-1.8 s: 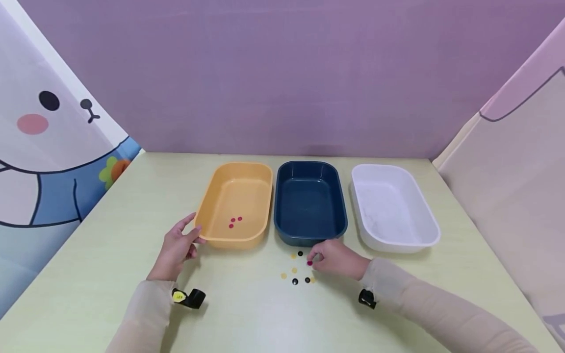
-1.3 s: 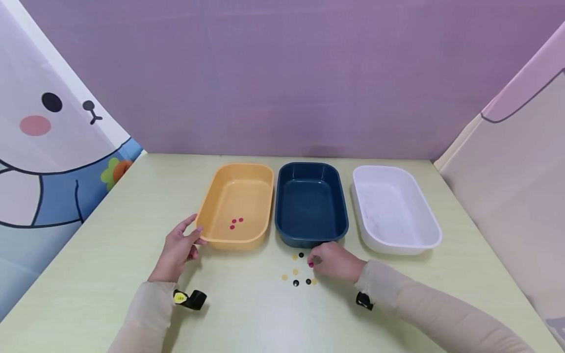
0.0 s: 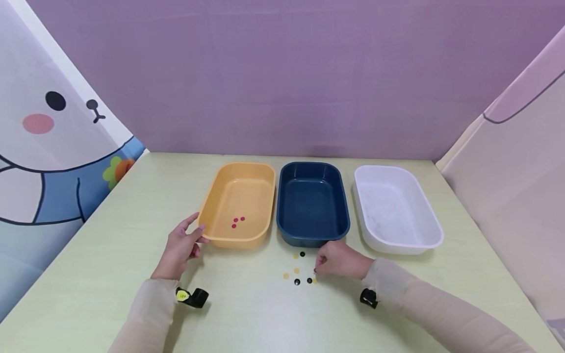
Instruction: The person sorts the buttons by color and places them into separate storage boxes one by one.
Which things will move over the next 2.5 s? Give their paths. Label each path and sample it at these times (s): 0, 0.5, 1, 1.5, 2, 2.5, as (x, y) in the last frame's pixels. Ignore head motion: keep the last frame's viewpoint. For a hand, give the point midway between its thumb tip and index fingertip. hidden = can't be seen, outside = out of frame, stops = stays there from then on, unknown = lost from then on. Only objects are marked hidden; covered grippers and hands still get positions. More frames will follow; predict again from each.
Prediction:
pink button: (315, 271) (302, 261) (290, 253) (278, 238) (264, 225) (247, 215)
right hand: (315, 274) (303, 264) (291, 255) (279, 241) (265, 228) (247, 218)

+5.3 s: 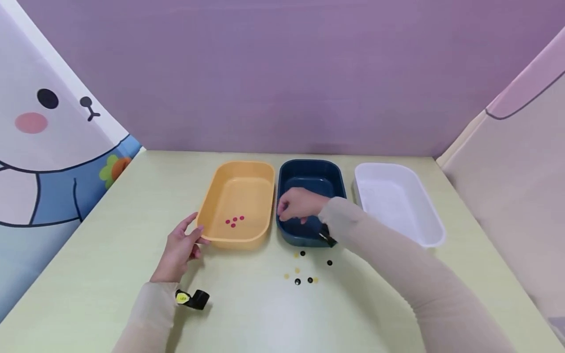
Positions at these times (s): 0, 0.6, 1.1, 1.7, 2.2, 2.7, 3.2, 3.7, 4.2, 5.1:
yellow button: (316, 279) (316, 279) (316, 279) (316, 279) (315, 279) (320, 264) (324, 254) (321, 230) (305, 201) (294, 197)
right hand: (278, 219) (319, 231) (323, 264) (316, 282) (316, 282) (320, 267) (323, 257) (322, 233) (306, 204) (294, 199)

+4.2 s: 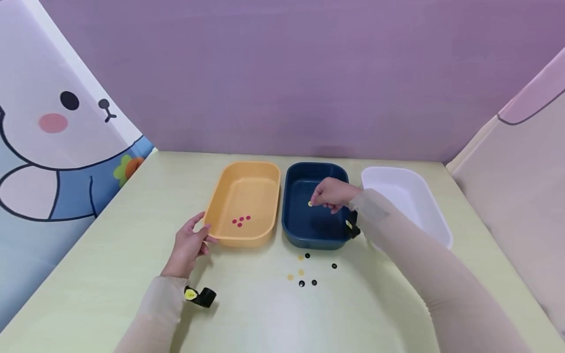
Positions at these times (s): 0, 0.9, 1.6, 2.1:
yellow button: (310, 203) (300, 199) (300, 205) (299, 207)
right hand: (311, 205) (300, 201) (299, 205) (287, 205)

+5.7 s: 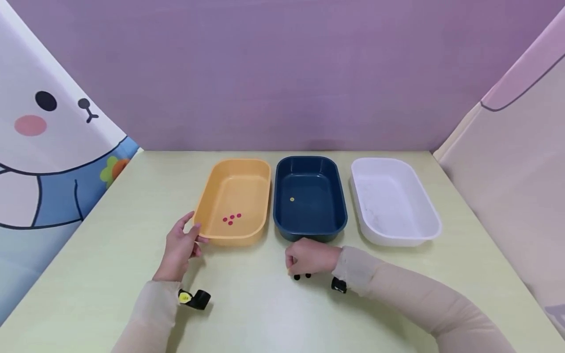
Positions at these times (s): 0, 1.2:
yellow button: (289, 273) (305, 201)
right hand: (288, 273) (305, 204)

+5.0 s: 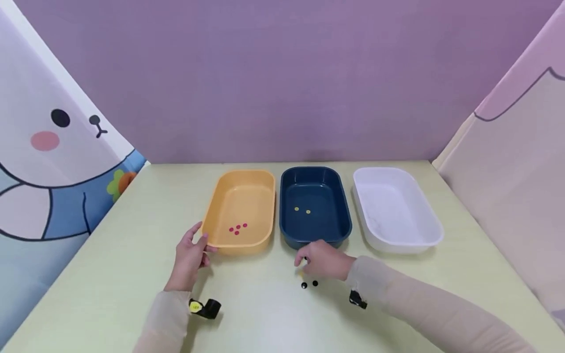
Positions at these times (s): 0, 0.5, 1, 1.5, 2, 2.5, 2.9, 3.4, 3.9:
yellow button: (301, 274) (301, 274) (302, 274) (305, 275) (312, 277) (319, 271) (322, 233) (319, 205) (314, 195)
right hand: (298, 271) (300, 280) (301, 279) (304, 278) (310, 278) (318, 270) (322, 236) (319, 206) (314, 197)

